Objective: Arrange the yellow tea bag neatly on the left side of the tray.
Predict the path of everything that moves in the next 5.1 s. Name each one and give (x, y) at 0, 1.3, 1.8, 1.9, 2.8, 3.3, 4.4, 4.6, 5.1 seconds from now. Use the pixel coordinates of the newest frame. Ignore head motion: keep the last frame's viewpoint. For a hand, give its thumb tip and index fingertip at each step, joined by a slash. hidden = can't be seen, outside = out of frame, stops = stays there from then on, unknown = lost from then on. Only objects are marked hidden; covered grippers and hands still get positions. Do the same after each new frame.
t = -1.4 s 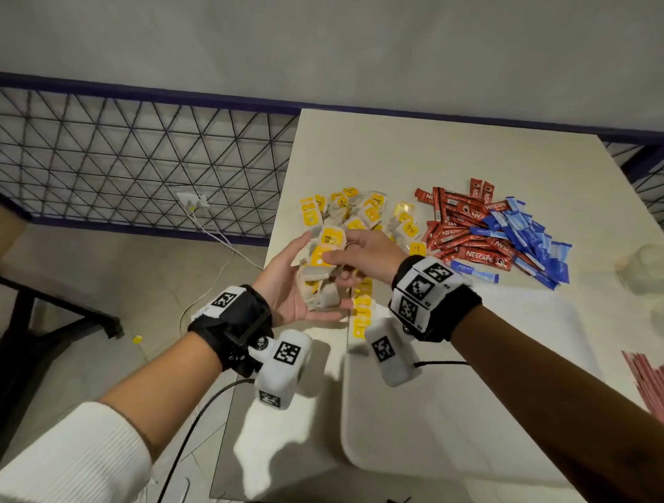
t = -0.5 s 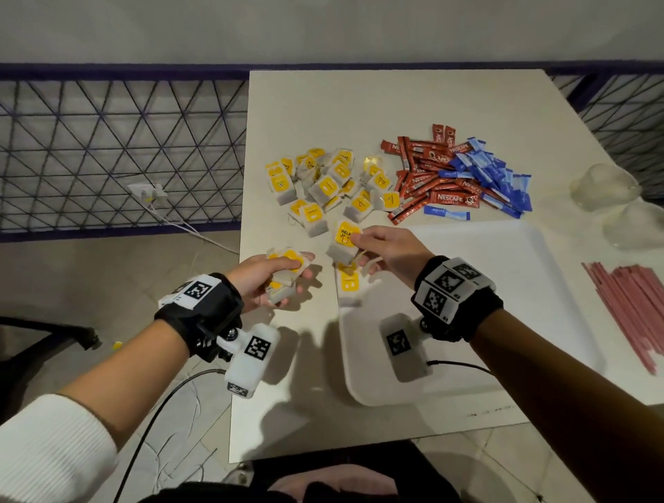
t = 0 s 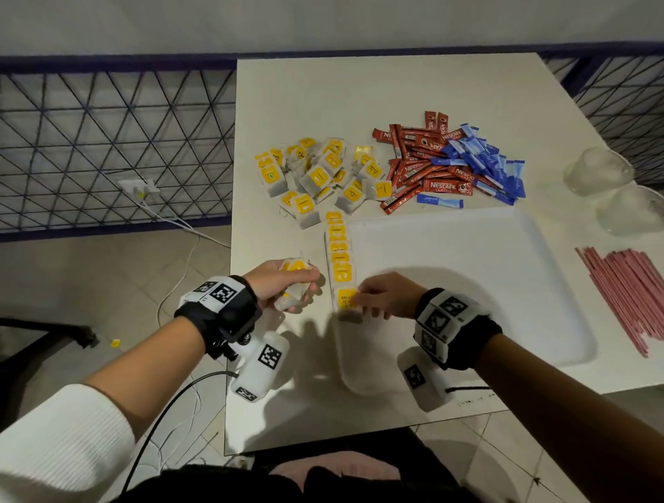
bunch of yellow tea bags: (294, 283) (311, 284) (310, 277) (307, 274) (301, 294) (308, 299) (323, 298) (319, 296) (310, 299)
yellow tea bag: (349, 304) (346, 290) (347, 291) (347, 291) hidden hidden hidden hidden hidden
yellow tea bag: hidden hidden (328, 261) (330, 257) (345, 301) stops
left hand: (319, 275)/(318, 278) (333, 278)/(327, 286) (327, 274)/(330, 263) (330, 270)/(331, 261) (334, 284)/(328, 298) (335, 290)/(334, 295) (345, 306)/(329, 292) (345, 302)/(328, 294) (322, 226)/(332, 290)
right hand: (351, 298)/(358, 306) (346, 270)/(358, 274) (325, 257)/(329, 255) (328, 254)/(337, 255) (343, 296)/(349, 295) (346, 295)/(357, 292) (343, 290)/(359, 287) (346, 284)/(362, 286) (301, 291)/(319, 282)

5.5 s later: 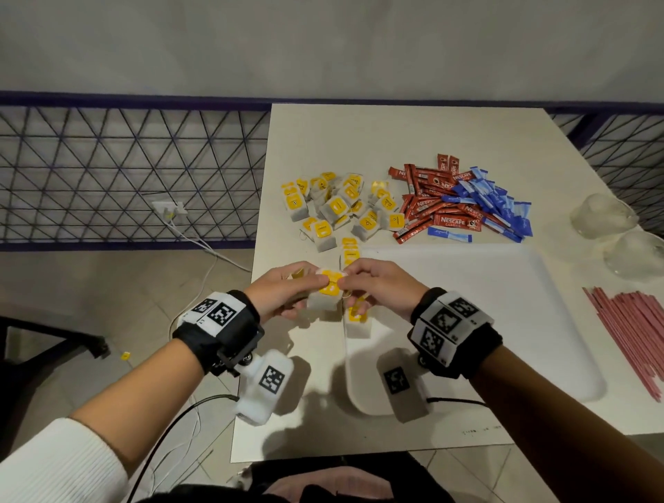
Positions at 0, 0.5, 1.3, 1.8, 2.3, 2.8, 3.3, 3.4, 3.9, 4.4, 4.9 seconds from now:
bunch of yellow tea bags: (299, 275) (315, 302) (341, 344) (329, 335) (330, 327) (331, 322) (347, 320) (347, 321) hidden hidden hidden
yellow tea bag: (328, 288) (343, 324) (373, 349) (364, 339) (358, 330) (358, 329) hidden hidden hidden hidden hidden
yellow tea bag: hidden hidden hidden hidden hidden hidden (356, 311) (358, 309) (372, 339) (365, 351) (360, 340)
yellow tea bag: hidden hidden hidden hidden hidden hidden hidden hidden (327, 338) (334, 358) (332, 338)
left hand: (327, 279)/(317, 284) (342, 317)/(336, 318) (369, 344)/(360, 349) (354, 336)/(351, 330) (357, 334)/(340, 329) (356, 330)/(338, 325) (356, 319)/(376, 320) (360, 316)/(379, 320) (358, 341)/(359, 349) (355, 359)/(350, 382) (362, 354)/(340, 348)
right hand: (335, 282)/(340, 282) (362, 296)/(361, 298) (383, 347)/(377, 343) (362, 329)/(371, 327) (358, 319)/(365, 317) (360, 312)/(371, 309) (349, 308)/(358, 298) (352, 305)/(357, 297) (364, 328)/(375, 327) (354, 344)/(368, 343) (354, 326)/(365, 324)

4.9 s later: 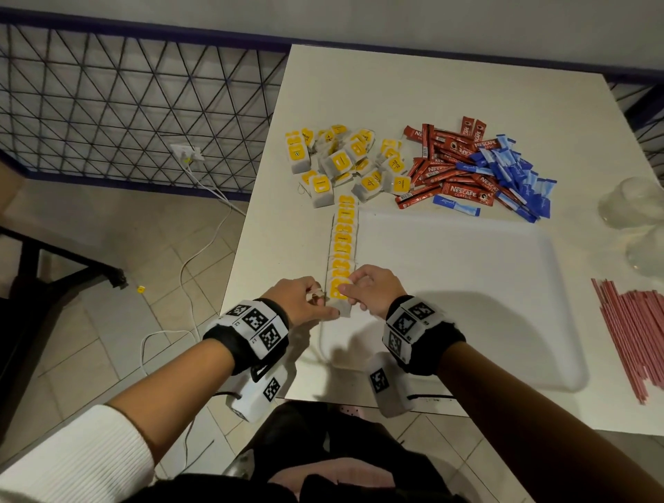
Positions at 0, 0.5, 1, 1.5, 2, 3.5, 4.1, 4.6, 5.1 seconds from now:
yellow tea bag: (315, 294) (317, 282) (336, 295) (340, 315) (337, 310) stops
bunch of yellow tea bags: (320, 189) (320, 189) (320, 189) (320, 189) (320, 189) (321, 192) (306, 172) (309, 222) (306, 265)
yellow tea bag: (367, 186) (367, 186) (367, 186) (367, 186) (367, 186) (367, 188) (363, 174) (324, 217) (315, 260)
left hand: (339, 311)/(318, 302) (335, 303)/(324, 292) (341, 298)/(338, 295) (338, 313)/(327, 320) (334, 318)/(318, 313) (325, 196)/(313, 178) (308, 183)/(295, 167) (320, 201)/(343, 205) (322, 233)/(331, 246)
right hand: (336, 284)/(347, 283) (330, 288)/(334, 273) (338, 289)/(348, 291) (342, 302)/(349, 309) (337, 294)/(349, 298) (352, 190)/(382, 176) (356, 169)/(360, 169) (310, 222)/(312, 211) (312, 253)/(328, 246)

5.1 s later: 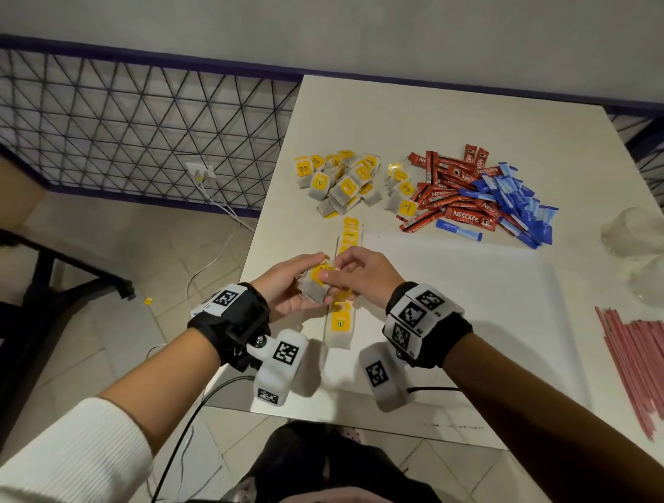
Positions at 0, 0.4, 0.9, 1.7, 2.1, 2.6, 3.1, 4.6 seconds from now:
bunch of yellow tea bags: (309, 286) (300, 321) (305, 374) (304, 349) (315, 345) (319, 340) (317, 346) hidden
yellow tea bag: (319, 281) (331, 310) (342, 353) (337, 346) (338, 348) (340, 352) (340, 352) hidden
yellow tea bag: hidden hidden hidden hidden (323, 336) (362, 325) (339, 317) (340, 370)
left hand: (326, 256)/(334, 268) (313, 300)/(326, 294) (326, 362)/(329, 364) (328, 318)/(319, 334) (335, 291)/(346, 326) (331, 316)/(334, 309) (340, 313)/(341, 320) (338, 369)/(321, 377)
right hand: (316, 274)/(332, 268) (330, 303)/(342, 301) (334, 340)/(351, 338) (332, 323)/(356, 326) (320, 336)/(331, 328) (355, 312)/(370, 316) (340, 301)/(341, 310) (342, 354)/(349, 360)

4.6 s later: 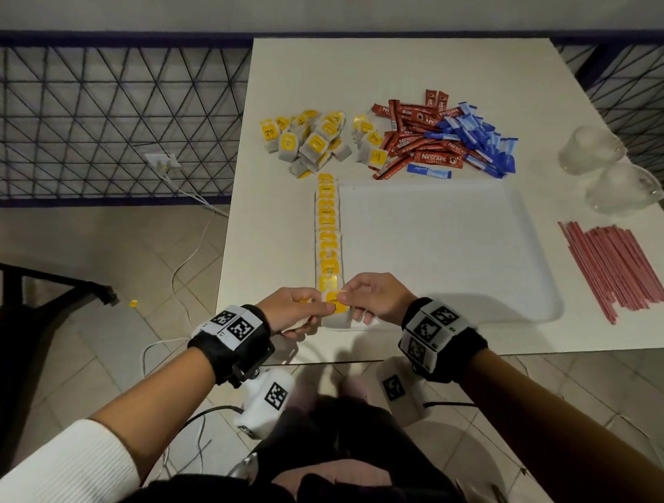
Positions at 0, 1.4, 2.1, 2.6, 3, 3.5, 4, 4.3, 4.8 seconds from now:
yellow tea bag: hidden hidden (288, 292) (298, 287) (311, 276) (325, 304) (336, 310) (334, 307) (337, 305)
yellow tea bag: hidden hidden hidden hidden (284, 293) (295, 280) (301, 296) (303, 304) (303, 286)
left hand: (333, 308)/(318, 316) (325, 299)/(310, 299) (297, 247)/(316, 287) (302, 269)/(324, 282) (300, 273)/(309, 283) (327, 285)/(329, 283) (335, 311)/(322, 321) (330, 309)/(315, 304) (335, 314)/(313, 306)
right hand: (334, 294)/(342, 298) (328, 281)/(341, 282) (285, 286)/(292, 269) (298, 273)/(303, 272) (318, 272)/(322, 272) (324, 287)/(331, 291) (339, 298)/(342, 298) (334, 294)/(340, 294) (332, 318)/(336, 294)

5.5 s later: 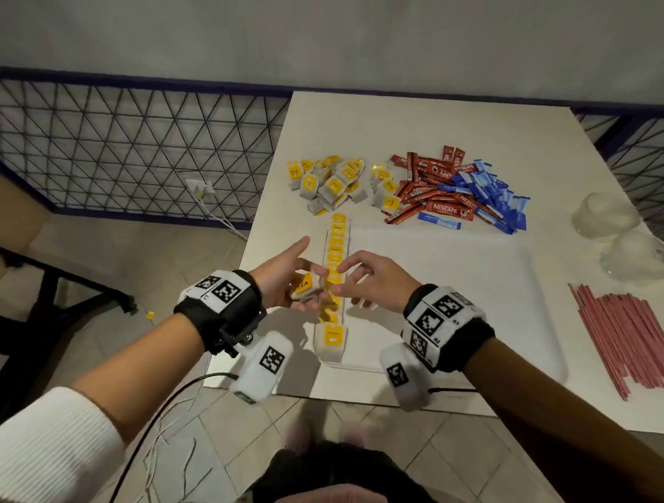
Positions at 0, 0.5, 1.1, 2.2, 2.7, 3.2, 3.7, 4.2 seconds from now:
yellow tea bag: (305, 287) (345, 236) (341, 215) (359, 227) stops
bunch of yellow tea bags: (332, 190) (332, 190) (332, 190) (332, 190) (332, 190) (336, 188) (334, 195) (316, 172)
yellow tea bag: hidden hidden hidden (347, 171) (347, 171) (347, 171) (351, 181) (362, 161)
left hand: (310, 235)/(325, 274) (360, 210)/(367, 224) (340, 220)/(340, 214) (337, 207)/(341, 216) (311, 202)/(313, 203) (338, 189)/(324, 187) (330, 204)/(328, 186) (322, 169)/(317, 162)
right hand: (329, 289)/(337, 273) (345, 235)/(352, 223) (343, 213)/(348, 212) (362, 223)/(368, 221) (366, 203)/(373, 212) (347, 176)/(358, 174) (340, 182)/(351, 182) (355, 162)/(357, 161)

